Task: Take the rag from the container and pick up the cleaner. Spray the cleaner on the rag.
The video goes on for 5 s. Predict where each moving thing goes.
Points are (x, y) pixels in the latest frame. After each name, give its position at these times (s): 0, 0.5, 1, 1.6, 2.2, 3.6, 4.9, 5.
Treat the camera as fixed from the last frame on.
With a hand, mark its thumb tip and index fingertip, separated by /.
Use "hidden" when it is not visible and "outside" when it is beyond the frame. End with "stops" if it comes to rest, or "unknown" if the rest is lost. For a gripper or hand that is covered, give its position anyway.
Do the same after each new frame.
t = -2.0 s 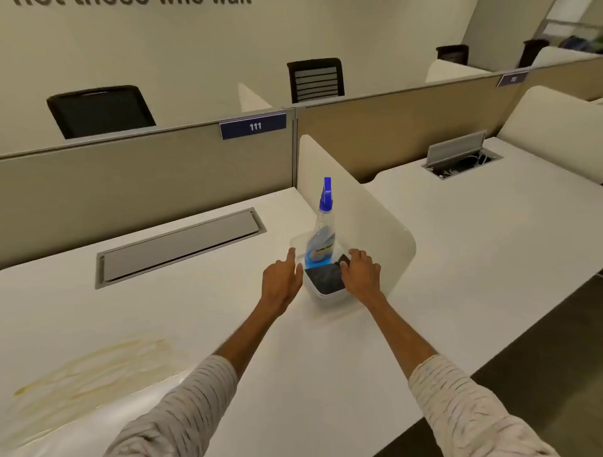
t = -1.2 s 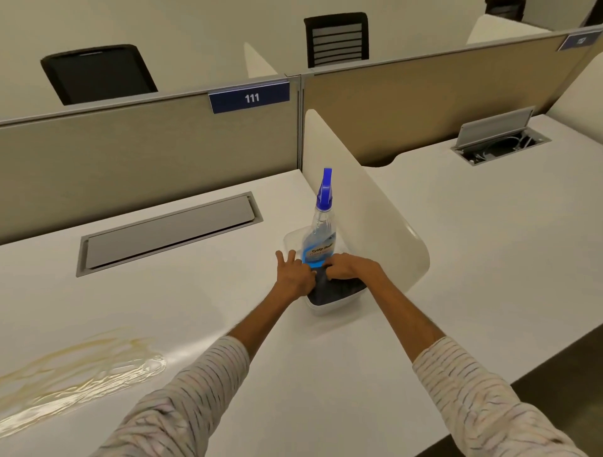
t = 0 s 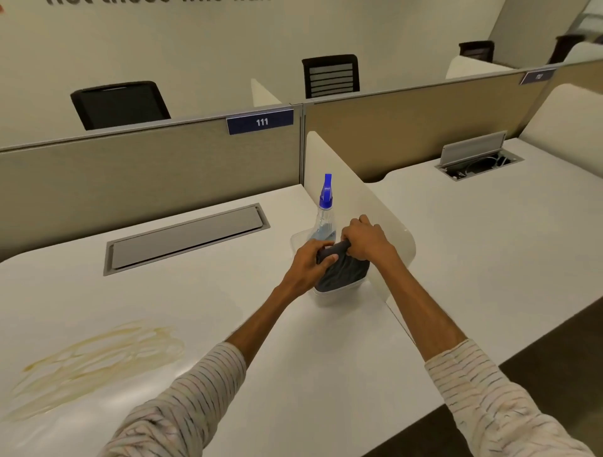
dark gray rag: (340, 267) (319, 248) (268, 275) (257, 283) (255, 281) (230, 282) (230, 267) (234, 269)
blue cleaner spray bottle: (324, 221) (324, 221) (324, 221) (324, 221) (301, 225) (267, 344) (292, 359) (297, 354)
left hand: (336, 253)/(332, 244) (308, 219)/(298, 208) (262, 267)/(260, 261) (245, 270)/(250, 270) (242, 266)/(248, 267) (208, 266)/(224, 267) (195, 253)/(220, 250) (198, 253)/(225, 249)
right hand: (339, 243)/(345, 237) (319, 210)/(319, 204) (263, 228)/(266, 223) (306, 205)/(335, 201) (307, 196)/(322, 189) (241, 274)/(249, 283) (259, 283)/(272, 304) (271, 276)/(279, 297)

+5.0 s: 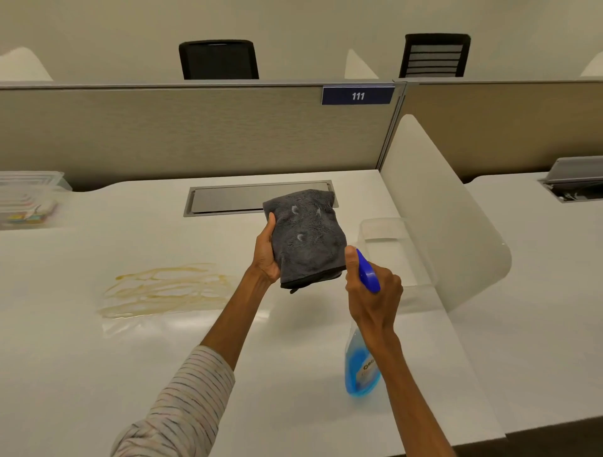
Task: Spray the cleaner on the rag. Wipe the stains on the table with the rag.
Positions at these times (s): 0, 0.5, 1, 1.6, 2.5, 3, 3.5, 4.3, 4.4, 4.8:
dark gray rag: (306, 239) (317, 249) (327, 250) (336, 254) (323, 265) (268, 286) (190, 295) (194, 278) (202, 276) (200, 301)
blue cleaner spray bottle: (362, 339) (412, 264) (413, 240) (418, 293) (430, 305) stops
left hand: (277, 216)/(301, 218) (287, 223)/(313, 227) (300, 223)/(325, 229) (312, 228)/(335, 233) (298, 237)/(323, 245) (241, 259)/(267, 265) (161, 266)/(193, 272) (86, 307)/(87, 296) (75, 315)/(72, 301) (71, 319)/(70, 297)
right hand: (353, 256)/(352, 278) (438, 172)/(419, 195) (451, 162)/(434, 181) (462, 235)/(440, 245) (420, 277)/(483, 292) (287, 275)/(310, 268) (202, 273)/(203, 278) (198, 261)/(201, 260) (204, 258)/(206, 264) (167, 309)/(184, 285)

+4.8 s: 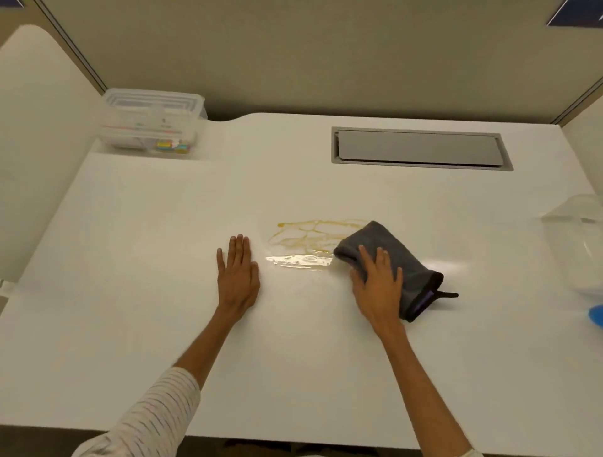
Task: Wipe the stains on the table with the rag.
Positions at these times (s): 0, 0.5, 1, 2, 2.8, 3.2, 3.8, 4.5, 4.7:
dark gray rag: (391, 268) (363, 270) (368, 250) (359, 241) (311, 274) (311, 238) (307, 269) (403, 265) (405, 267)
right hand: (354, 270)/(367, 246) (324, 254)/(343, 234) (335, 228)/(356, 214) (326, 219)/(345, 207) (272, 264)/(283, 242) (274, 228)/(287, 209) (270, 257)/(283, 236) (374, 235)/(406, 230) (375, 233)/(408, 232)

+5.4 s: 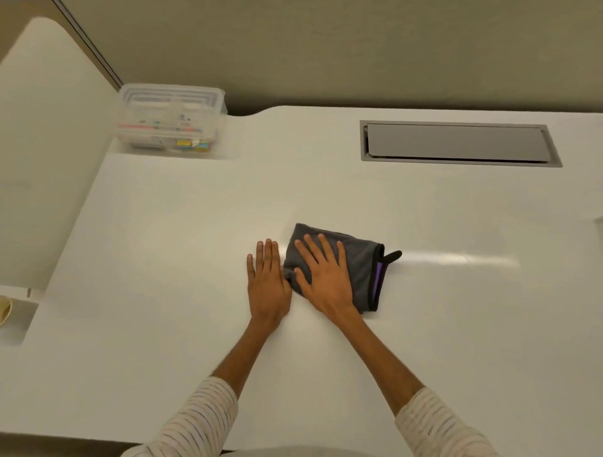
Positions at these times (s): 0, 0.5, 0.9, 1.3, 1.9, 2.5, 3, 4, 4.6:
dark gray rag: (335, 267) (343, 299) (406, 273) (381, 319) (362, 244) (439, 311) (330, 260) (333, 282) (319, 279)
left hand: (281, 268)/(270, 244) (280, 268)/(271, 245) (277, 267)/(271, 244) (279, 268)/(271, 244) (278, 267)/(270, 244) (277, 268)/(270, 244) (282, 266)/(271, 243) (279, 267)/(271, 245) (296, 263)/(289, 250)
right hand: (297, 269)/(303, 241) (305, 315)/(298, 285) (369, 253)/(386, 235) (340, 300)/(355, 276) (327, 231)/(335, 213) (413, 274)/(440, 267) (293, 250)/(303, 226) (303, 257)/(335, 243) (329, 258)/(350, 245)

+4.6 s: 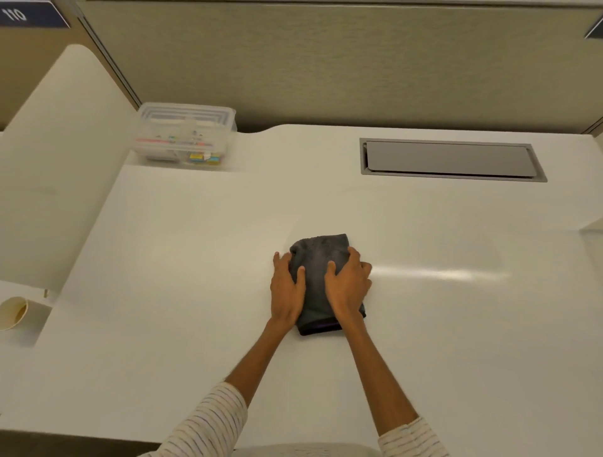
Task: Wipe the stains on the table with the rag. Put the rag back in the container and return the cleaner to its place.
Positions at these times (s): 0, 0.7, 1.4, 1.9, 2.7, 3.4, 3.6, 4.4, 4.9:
dark gray rag: (322, 283) (332, 252) (452, 275) (599, 277) outside outside outside outside outside
left hand: (301, 267)/(294, 255) (318, 220)/(316, 208) (426, 287)/(433, 225) (560, 275)/(568, 240) outside outside outside outside outside
right hand: (332, 262)/(351, 250) (346, 252)/(355, 240) (470, 293)/(486, 240) outside outside outside outside outside outside

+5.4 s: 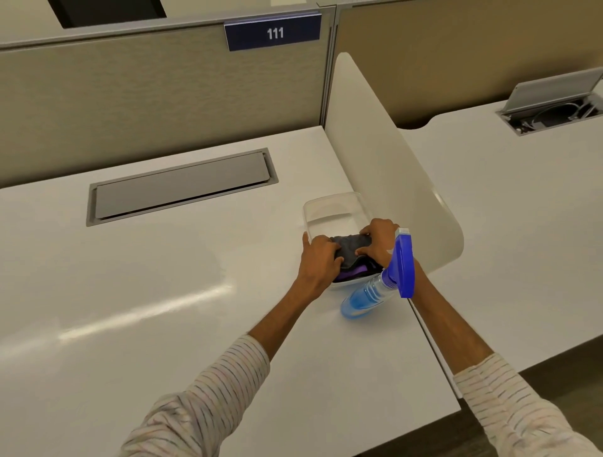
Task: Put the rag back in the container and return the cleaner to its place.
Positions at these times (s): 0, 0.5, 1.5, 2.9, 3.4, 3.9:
blue cleaner spray bottle: (378, 284) (378, 284) (369, 284) (339, 196) stops
left hand: (343, 254)/(338, 248) (320, 253)/(318, 235) (293, 289)/(276, 265) (293, 289)/(277, 265) (293, 289)/(277, 265) (293, 287)/(272, 262)
right hand: (353, 249)/(364, 236) (389, 237)/(378, 232) (365, 264)/(380, 238) (335, 164)/(353, 157) (332, 177)/(372, 155) (289, 261)/(294, 256)

